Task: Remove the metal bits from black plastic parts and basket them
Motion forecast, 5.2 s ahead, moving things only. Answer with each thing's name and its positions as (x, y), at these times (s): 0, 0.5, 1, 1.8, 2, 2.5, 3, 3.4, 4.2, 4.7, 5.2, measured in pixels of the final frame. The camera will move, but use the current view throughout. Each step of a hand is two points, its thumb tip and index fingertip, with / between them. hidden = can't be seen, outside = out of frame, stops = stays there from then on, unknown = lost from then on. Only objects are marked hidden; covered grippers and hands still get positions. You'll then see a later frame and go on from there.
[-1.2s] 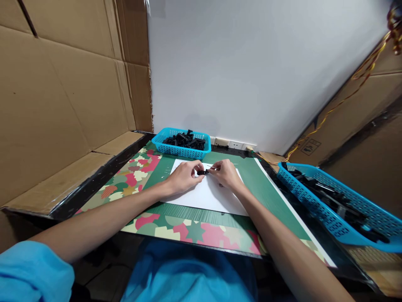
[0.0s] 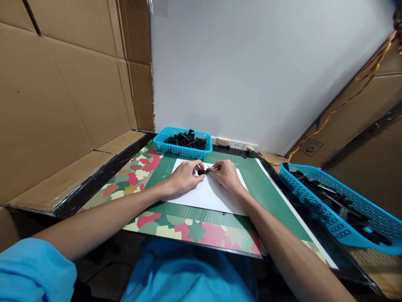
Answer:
black plastic part: (203, 172) (202, 172) (202, 172) (204, 174) (204, 174) (204, 174) (205, 174) (204, 173) (306, 195) (397, 237) hidden
left hand: (204, 175)/(205, 172) (204, 174)/(205, 172) (204, 174)/(207, 172) (205, 177)/(212, 172) (205, 177)/(213, 172) (205, 177)/(212, 173) (206, 178)/(212, 178) (206, 177)/(210, 181) (314, 200)/(322, 196) outside/(398, 230) (230, 128)/(233, 130)
right hand: (210, 168)/(212, 171) (209, 168)/(211, 173) (212, 165)/(215, 173) (215, 157)/(215, 165) (213, 158)/(214, 165) (213, 159)/(213, 167) (214, 161)/(214, 168) (214, 161)/(214, 170) (214, 160)/(215, 162) (205, 162)/(206, 166) (219, 159)/(218, 165)

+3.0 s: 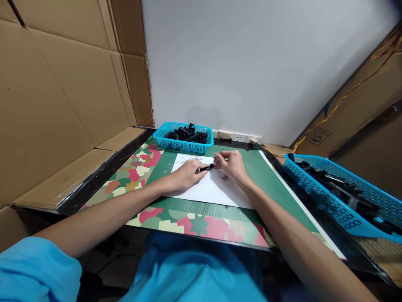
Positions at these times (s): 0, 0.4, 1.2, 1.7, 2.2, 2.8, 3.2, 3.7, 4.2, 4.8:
black plastic part: (206, 168) (205, 167) (314, 186) outside hidden hidden hidden hidden hidden hidden
left hand: (208, 172)/(214, 172) (208, 171)/(212, 174) (323, 191)/(332, 186) outside (232, 119)/(235, 121) (190, 135)/(187, 132) (188, 133)/(189, 133) (184, 133)/(182, 132) (182, 133)/(175, 126) (185, 135)/(176, 135)
right hand: (216, 154)/(216, 162) (216, 154)/(215, 163) (215, 154)/(216, 156) (206, 155)/(208, 160) (221, 152)/(220, 158) (221, 151)/(221, 159) (236, 151)/(230, 153) (223, 165)/(221, 164) (222, 167)/(220, 167) (222, 163)/(220, 163)

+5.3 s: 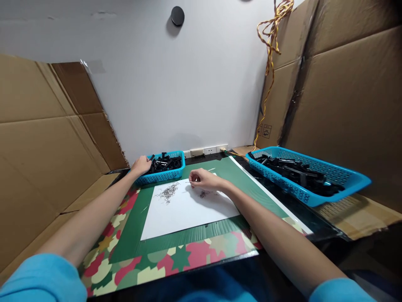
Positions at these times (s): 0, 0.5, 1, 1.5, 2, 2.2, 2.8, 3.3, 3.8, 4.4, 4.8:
black plastic part: (151, 159) (176, 178) (186, 192) stops
left hand: (154, 159)/(150, 162) (178, 179)/(176, 178) (188, 197)/(187, 195) (187, 196)/(189, 193) (188, 197)/(187, 198) (187, 197)/(187, 198) (188, 196)/(189, 195) (187, 197)/(189, 194) (187, 197)/(188, 196) stops

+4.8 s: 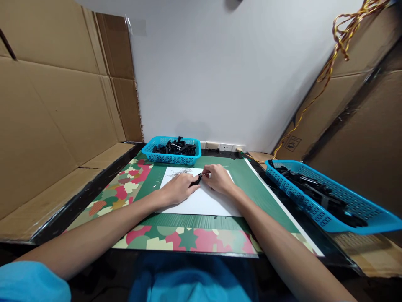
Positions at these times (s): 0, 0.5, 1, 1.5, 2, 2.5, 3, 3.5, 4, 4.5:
black plastic part: (197, 180) (197, 180) (197, 180) (197, 180) (197, 180) (196, 180) (197, 180) (197, 180) (194, 166) (183, 161)
left hand: (200, 186)/(198, 185) (200, 185)/(198, 185) (200, 185)/(200, 183) (200, 185)/(199, 185) (200, 185)/(199, 186) (200, 185)/(200, 183) (200, 185)/(199, 184) (200, 185)/(198, 186) (196, 172)/(197, 167) (185, 163)/(186, 159)
right hand: (206, 176)/(204, 177) (205, 176)/(204, 178) (207, 171)/(204, 174) (201, 163)/(202, 169) (201, 166)/(201, 172) (205, 162)/(204, 168) (203, 174)/(203, 176) (202, 169)/(202, 171) (210, 172)/(208, 175) (198, 170)/(198, 171)

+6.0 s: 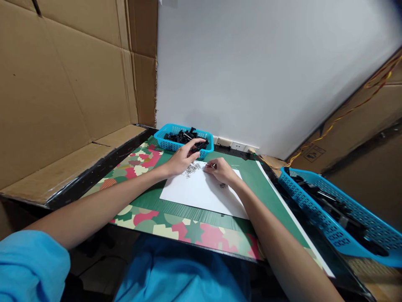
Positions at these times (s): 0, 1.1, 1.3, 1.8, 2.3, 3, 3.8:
black plastic part: (195, 149) (197, 156) (197, 157) (201, 163) (202, 167) stops
left hand: (200, 153)/(206, 143) (201, 159)/(201, 163) (202, 159)/(201, 164) (204, 162)/(206, 167) (205, 165)/(201, 166) stops
right hand: (206, 169)/(206, 170) (205, 159)/(204, 160) (204, 159)/(204, 162) (209, 159)/(210, 163) (210, 166)/(212, 169) stops

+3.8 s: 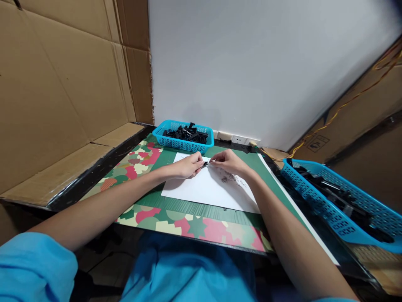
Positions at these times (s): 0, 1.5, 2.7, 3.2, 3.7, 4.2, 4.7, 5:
left hand: (205, 161)/(201, 164) (205, 161)/(200, 163) (206, 165)/(202, 167) (208, 168)/(203, 170) stops
right hand: (212, 162)/(212, 165) (209, 152)/(211, 155) (213, 164)/(212, 168) (215, 151)/(212, 157) (218, 161)/(217, 164) (216, 165)/(213, 167) stops

